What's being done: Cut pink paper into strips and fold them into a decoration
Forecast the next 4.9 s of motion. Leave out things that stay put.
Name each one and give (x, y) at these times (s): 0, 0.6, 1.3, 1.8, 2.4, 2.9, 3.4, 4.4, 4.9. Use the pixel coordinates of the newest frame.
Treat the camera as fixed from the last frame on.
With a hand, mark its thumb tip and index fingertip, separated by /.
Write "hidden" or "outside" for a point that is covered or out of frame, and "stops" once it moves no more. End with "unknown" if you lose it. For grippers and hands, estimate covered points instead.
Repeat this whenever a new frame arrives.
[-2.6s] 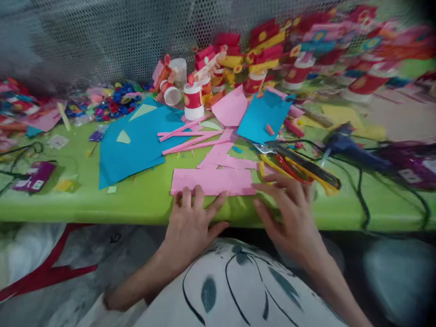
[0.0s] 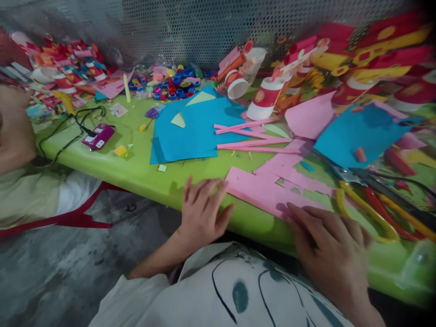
long pink paper strip: (271, 194) (278, 197) (290, 200) (289, 199) (287, 199) (289, 201) (291, 201) (281, 199) (281, 198)
left hand: (231, 205)/(229, 183) (227, 192)/(225, 195) (231, 196)/(230, 192) (230, 193)/(228, 189) (226, 194)/(228, 177) (228, 195)/(240, 190) (234, 206)/(238, 192) (248, 225)/(247, 198) (247, 222)/(247, 199)
right hand: (289, 214)/(289, 202) (296, 215)/(289, 202) (240, 194)/(241, 197) (238, 194)/(242, 198) (239, 194)/(244, 200) (240, 194)/(240, 193) (245, 193)/(241, 191) (288, 211)/(318, 202) (328, 223)/(370, 219)

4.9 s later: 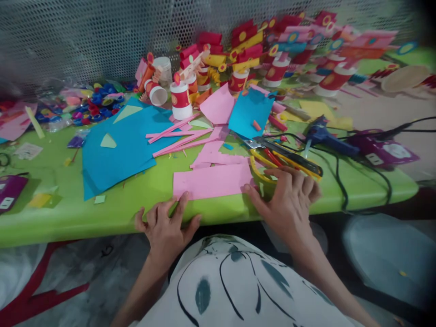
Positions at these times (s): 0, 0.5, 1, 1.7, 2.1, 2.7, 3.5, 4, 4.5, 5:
long pink paper strip: (213, 182) (215, 183) (214, 187) (208, 192) (209, 193) (208, 193) (209, 186) stops
left hand: (197, 214)/(188, 194) (197, 215)/(188, 194) (186, 219)/(180, 208) (168, 216)/(170, 212) (166, 214)/(170, 211) (169, 215)/(166, 209) (171, 208)/(171, 202) (171, 203)/(173, 204) (172, 203)/(170, 209) (172, 202)/(167, 210)
right hand: (247, 186)/(267, 172) (278, 195)/(276, 189) (249, 206)/(245, 195) (249, 204)/(246, 197) (252, 202)/(245, 194) (255, 200)/(245, 193) (250, 192)/(248, 189) (253, 192)/(250, 188) (252, 188)/(255, 189) (248, 189)/(256, 189)

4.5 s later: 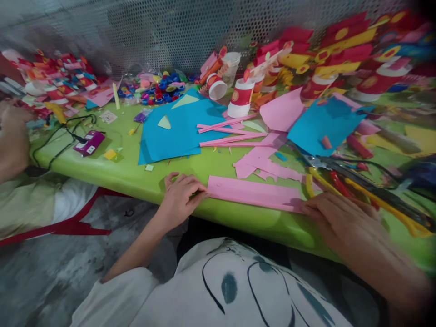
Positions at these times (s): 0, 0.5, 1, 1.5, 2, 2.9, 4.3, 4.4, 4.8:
left hand: (209, 192)/(204, 197) (209, 192)/(202, 197) (205, 194)/(212, 194) (217, 211)/(222, 202) (249, 238)/(252, 201) (239, 231)/(243, 205) (206, 183)/(212, 177) (214, 184)/(222, 182) (216, 177)/(214, 182)

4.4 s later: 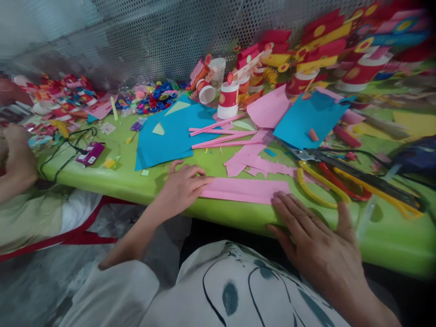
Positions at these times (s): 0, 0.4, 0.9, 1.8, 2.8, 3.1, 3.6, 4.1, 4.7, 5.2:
left hand: (205, 183)/(213, 181) (207, 176)/(206, 182) (201, 197)/(203, 193) (200, 188)/(198, 191) (207, 191)/(209, 192) (208, 189)/(206, 193) (206, 189)/(204, 193) (206, 190)/(201, 188) (205, 194)/(217, 196) (283, 235)/(285, 203)
right hand: (273, 221)/(274, 196) (274, 220)/(274, 196) (275, 219)/(273, 199) (283, 196)/(283, 197) (298, 209)/(289, 202) (294, 204)/(292, 202) (291, 197)/(293, 197) (290, 199)/(293, 198) (290, 196)/(293, 198) (295, 196)/(294, 200)

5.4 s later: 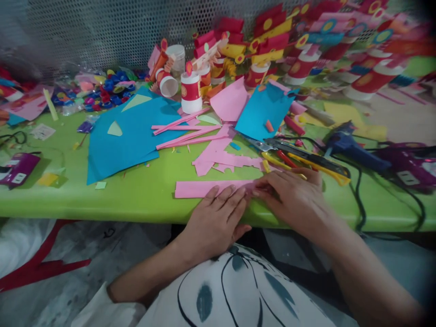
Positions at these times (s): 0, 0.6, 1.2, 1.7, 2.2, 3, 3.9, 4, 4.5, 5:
long pink paper strip: (215, 188) (218, 189) (220, 189) (220, 189) (220, 190) (219, 189) (219, 204) stops
left hand: (249, 228)/(249, 198) (248, 225)/(250, 197) (226, 224)/(220, 193) (196, 219)/(183, 189) (209, 222)/(201, 195) (208, 219)/(200, 194) (184, 214)/(189, 207) (183, 212)/(187, 209) (186, 199)/(185, 202) (183, 199)/(182, 196)
right hand: (258, 187)/(259, 187) (269, 216)/(259, 202) (243, 214)/(237, 192) (243, 213)/(238, 191) (240, 214)/(239, 194) (254, 214)/(254, 192) (257, 215)/(241, 209) (258, 215)/(242, 209) (248, 200)/(245, 199) (247, 199)/(247, 197)

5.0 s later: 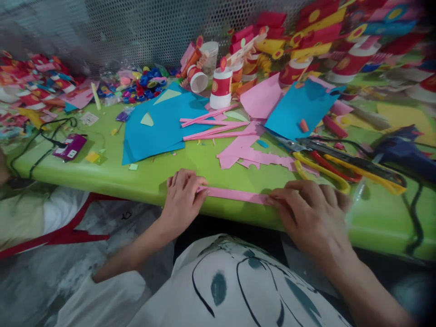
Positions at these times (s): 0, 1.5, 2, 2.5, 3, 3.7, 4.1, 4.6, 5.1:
long pink paper strip: (241, 195) (242, 192) (240, 192) (240, 193) (241, 192) (242, 193) (243, 201) (230, 175) (261, 133)
left hand: (207, 188)/(205, 185) (208, 209)/(212, 194) (228, 217)/(232, 195) (232, 215)/(236, 196) (239, 218)/(235, 194) (214, 210)/(211, 187) (211, 210)/(193, 181) (242, 185)/(251, 179) (278, 134)/(278, 132)
right hand: (273, 196)/(272, 195) (238, 211)/(227, 193) (237, 215)/(229, 196) (278, 214)/(282, 194) (244, 218)/(238, 194) (273, 214)/(264, 197) (282, 214)/(268, 204) (274, 196)/(268, 189) (299, 170)/(303, 154)

